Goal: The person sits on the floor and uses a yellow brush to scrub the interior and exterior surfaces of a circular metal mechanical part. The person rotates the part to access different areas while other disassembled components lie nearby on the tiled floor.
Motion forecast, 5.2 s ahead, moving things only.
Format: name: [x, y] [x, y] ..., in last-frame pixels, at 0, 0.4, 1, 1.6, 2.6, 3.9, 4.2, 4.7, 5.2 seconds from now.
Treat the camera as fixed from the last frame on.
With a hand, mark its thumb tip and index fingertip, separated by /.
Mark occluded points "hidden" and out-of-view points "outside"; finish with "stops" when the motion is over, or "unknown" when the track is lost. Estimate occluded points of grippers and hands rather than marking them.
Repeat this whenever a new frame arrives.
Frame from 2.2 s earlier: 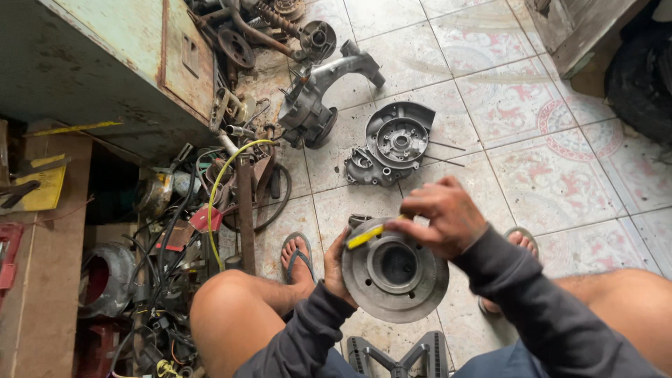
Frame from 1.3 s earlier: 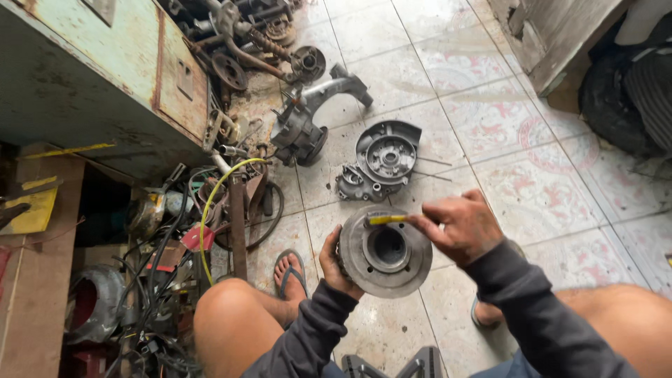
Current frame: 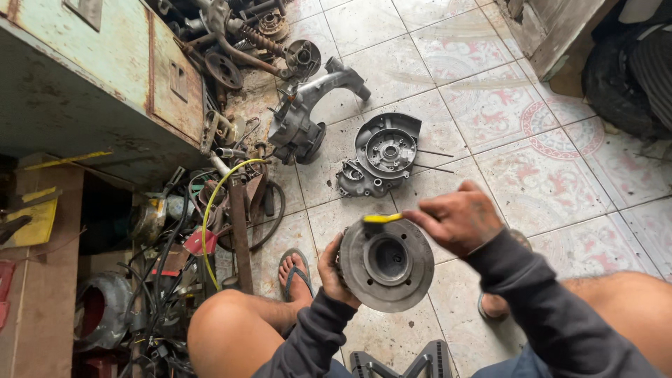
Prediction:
round finned metal flywheel: [386, 262] [385, 271] [391, 280] [394, 284] [380, 262] [360, 286] [357, 286] [348, 271] [339, 280]
yellow-handled brush: [395, 217] [418, 216] [403, 216] [383, 241] [382, 240] [373, 286] [357, 270] [372, 292] [337, 263]
left hand: [344, 235]/[363, 228] [341, 241]/[362, 239] [349, 243]/[365, 241] [354, 241]/[375, 243] [340, 230]/[359, 231] [342, 283]/[335, 257] [337, 282]/[332, 257] [331, 269]/[320, 252] [325, 274]/[319, 256]
right hand: [402, 210]/[434, 228] [424, 215]/[459, 218] [410, 214]/[446, 214] [391, 235]/[416, 232] [394, 233]/[417, 229] [406, 335]/[380, 287] [387, 315]/[362, 276] [406, 346]/[379, 297] [367, 301]/[344, 266]

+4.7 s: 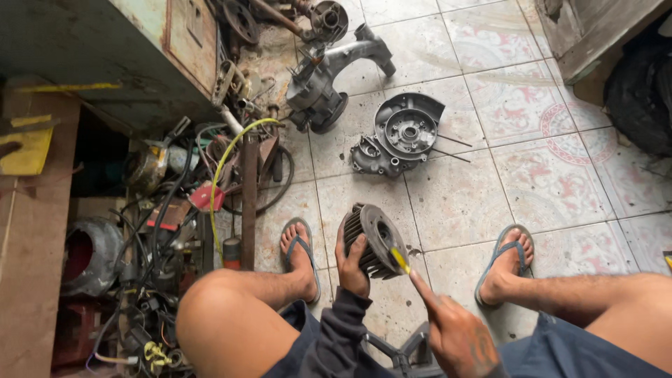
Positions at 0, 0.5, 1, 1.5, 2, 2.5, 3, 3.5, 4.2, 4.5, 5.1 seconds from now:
round finned metal flywheel: [375, 242] [368, 249] [354, 248] [363, 249] [361, 243] [371, 250] [365, 250] [375, 256] [394, 267] [401, 267] [420, 280]
yellow-handled brush: [404, 264] [373, 230] [389, 268] [361, 239] [421, 249] [426, 235] [413, 235] [413, 224] [415, 225] [426, 225] [463, 239]
left hand: [360, 237]/[345, 219] [356, 241]/[347, 223] [342, 238]/[330, 219] [341, 239]/[341, 227] [317, 240]/[330, 227] [323, 241]/[338, 228] [316, 242]/[331, 228] [323, 238]/[343, 228] [358, 246]/[384, 238] [356, 237]/[389, 231] [378, 245]/[404, 243]
right hand: [436, 320]/[412, 269] [401, 272]/[380, 234] [420, 304]/[401, 270] [387, 270]/[372, 240] [460, 272]/[432, 251] [466, 261]/[438, 236] [451, 257]/[425, 235] [455, 248]/[423, 224] [451, 238]/[426, 226] [459, 241]/[437, 223] [485, 248]/[459, 234]

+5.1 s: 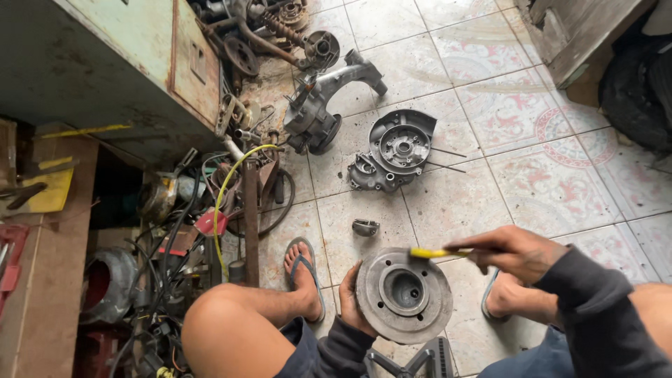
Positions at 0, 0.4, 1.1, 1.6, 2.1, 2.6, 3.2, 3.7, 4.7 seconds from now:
round finned metal flywheel: [403, 295] [404, 299] [410, 298] [415, 280] [425, 239] [422, 246] [416, 268] [419, 273] [414, 266]
yellow-handled brush: [441, 253] [417, 248] [422, 260] [406, 243] [428, 195] [437, 163] [387, 241] [387, 242] [399, 216]
left hand: [361, 262]/[386, 260] [362, 264]/[385, 261] [365, 266]/[389, 262] [371, 239]/[399, 243] [385, 197]/[418, 197] [381, 201]/[410, 208] [378, 212]/[388, 214] [376, 227]/[383, 214] [381, 215]/[400, 222]
right hand: [463, 261]/[437, 249] [427, 252]/[425, 251] [431, 258]/[433, 257] [414, 229]/[433, 233] [434, 175]/[453, 178] [445, 147]/[469, 155] [386, 227]/[403, 224] [390, 229]/[395, 229] [404, 202]/[426, 209]

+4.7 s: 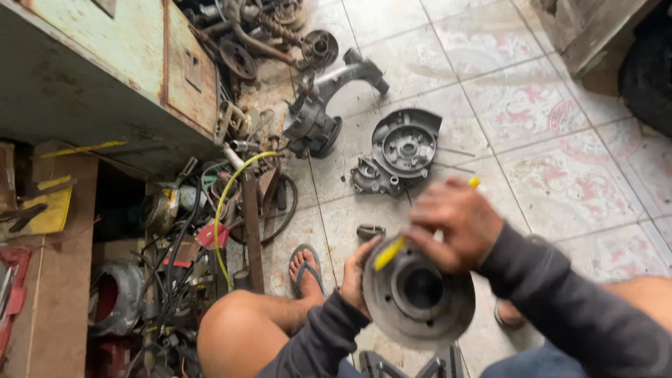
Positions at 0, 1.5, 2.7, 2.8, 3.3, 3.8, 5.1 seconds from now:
round finned metal flywheel: [419, 291] [419, 287] [404, 257] [403, 259] [410, 270] [423, 281] [416, 288]
yellow-handled brush: [398, 246] [446, 207] [454, 195] [416, 221] [427, 216] [426, 216] [450, 237]
left hand: [382, 235]/[402, 242] [377, 240]/[398, 240] [361, 219]/[376, 223] [371, 205]/[374, 230] [367, 231]/[387, 234] [384, 235]/[411, 239] [368, 243]/[420, 257]
right hand: [403, 231]/[428, 236] [450, 199]/[476, 210] [460, 192]/[485, 205] [421, 211]/[449, 226] [425, 209]/[451, 223] [431, 211]/[451, 214] [450, 256]/[450, 244]

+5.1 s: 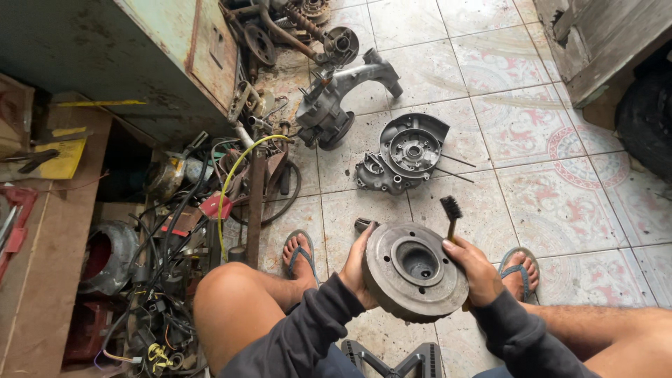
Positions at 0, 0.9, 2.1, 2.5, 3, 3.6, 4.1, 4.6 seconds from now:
round finned metal flywheel: [415, 270] [417, 218] [382, 224] [382, 223] [366, 227] [381, 228] [388, 220] [391, 226]
yellow-handled brush: [452, 228] [481, 205] [411, 191] [392, 175] [392, 180] [383, 171] [441, 173] [398, 176]
left hand: [376, 221]/[422, 240] [376, 205]/[392, 185] [344, 230]/[363, 201] [339, 224]/[362, 202] [321, 226]/[354, 191] [335, 220]/[348, 215] [342, 212]/[369, 192] [348, 217]/[376, 201]
right hand: [450, 244]/[450, 236] [463, 207]/[456, 211] [447, 236]/[421, 196] [448, 225]/[399, 178] [448, 203]/[398, 179] [435, 183]/[390, 166] [489, 184]/[448, 172] [451, 184]/[404, 172]

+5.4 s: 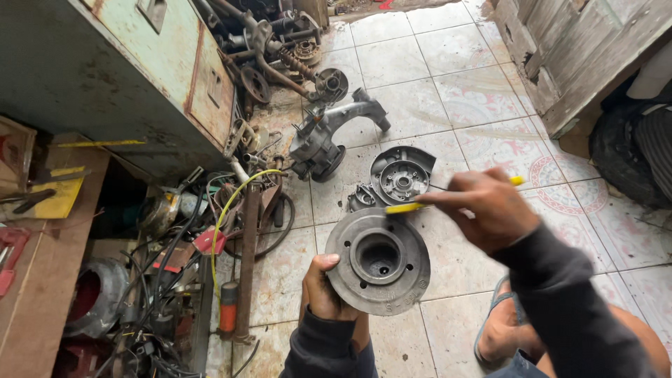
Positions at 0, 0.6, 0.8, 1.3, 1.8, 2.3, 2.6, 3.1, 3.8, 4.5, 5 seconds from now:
round finned metal flywheel: [377, 260] [386, 261] [388, 262] [385, 263] [393, 256] [390, 258] [395, 263] [391, 259] [387, 269] [386, 262] [384, 259]
yellow-handled brush: [415, 206] [403, 211] [386, 224] [404, 219] [419, 202] [417, 202] [412, 209] [410, 200] [367, 236] [384, 229] [378, 223]
left hand: [333, 256]/[360, 234] [344, 255]/[370, 229] [347, 258]/[367, 245] [342, 255]/[370, 232] [351, 253]/[374, 232] [348, 254]/[371, 237] [354, 258]/[377, 235] [350, 254]/[372, 233] [351, 260]/[370, 238] [344, 259]/[370, 235] [343, 255]/[365, 228]
right hand: [436, 207]/[416, 200] [416, 211]/[402, 207] [397, 221]/[386, 218] [407, 214]/[415, 213] [424, 197]/[430, 199] [421, 195]/[425, 195] [417, 205]/[422, 202] [413, 191]/[420, 193] [370, 227]/[376, 225] [389, 220]/[392, 222] [379, 215]/[387, 215]

